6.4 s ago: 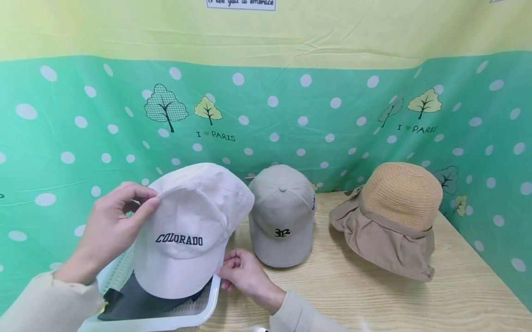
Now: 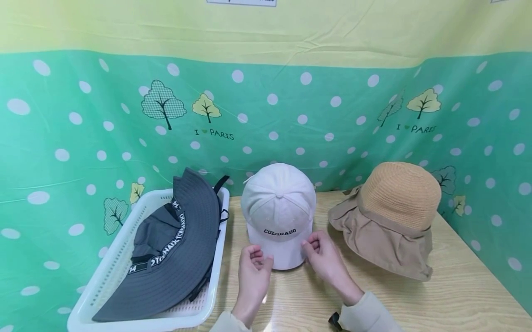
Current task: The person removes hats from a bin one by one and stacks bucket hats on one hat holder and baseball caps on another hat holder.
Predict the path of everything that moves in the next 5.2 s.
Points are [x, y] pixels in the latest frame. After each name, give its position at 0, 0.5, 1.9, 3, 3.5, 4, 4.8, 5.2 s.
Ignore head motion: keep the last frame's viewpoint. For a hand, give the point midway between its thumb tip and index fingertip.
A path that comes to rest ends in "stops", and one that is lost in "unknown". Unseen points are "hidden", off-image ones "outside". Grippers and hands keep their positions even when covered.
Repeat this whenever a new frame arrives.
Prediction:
dark gray bucket hat with lettered band: [170, 247] [170, 247] [170, 247] [170, 247] [170, 247] [161, 238] [163, 237] [174, 245]
left hand: [264, 254] [279, 270] [216, 228] [210, 224] [210, 225] [204, 233] [191, 254] [182, 236]
right hand: [303, 245] [288, 253] [233, 271] [209, 283] stops

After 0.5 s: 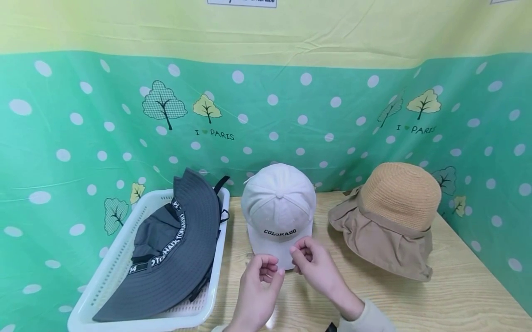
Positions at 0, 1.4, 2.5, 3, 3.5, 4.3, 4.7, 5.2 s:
dark gray bucket hat with lettered band: [170, 247] [170, 247] [170, 247] [170, 247] [162, 238] [163, 237] [173, 248] hidden
left hand: [279, 270] [217, 228] [210, 224] [211, 225] [204, 233] [192, 254] [182, 236] [198, 236]
right hand: [288, 253] [233, 272] [209, 283] [207, 286] [207, 286] [207, 286] [207, 287] [217, 255]

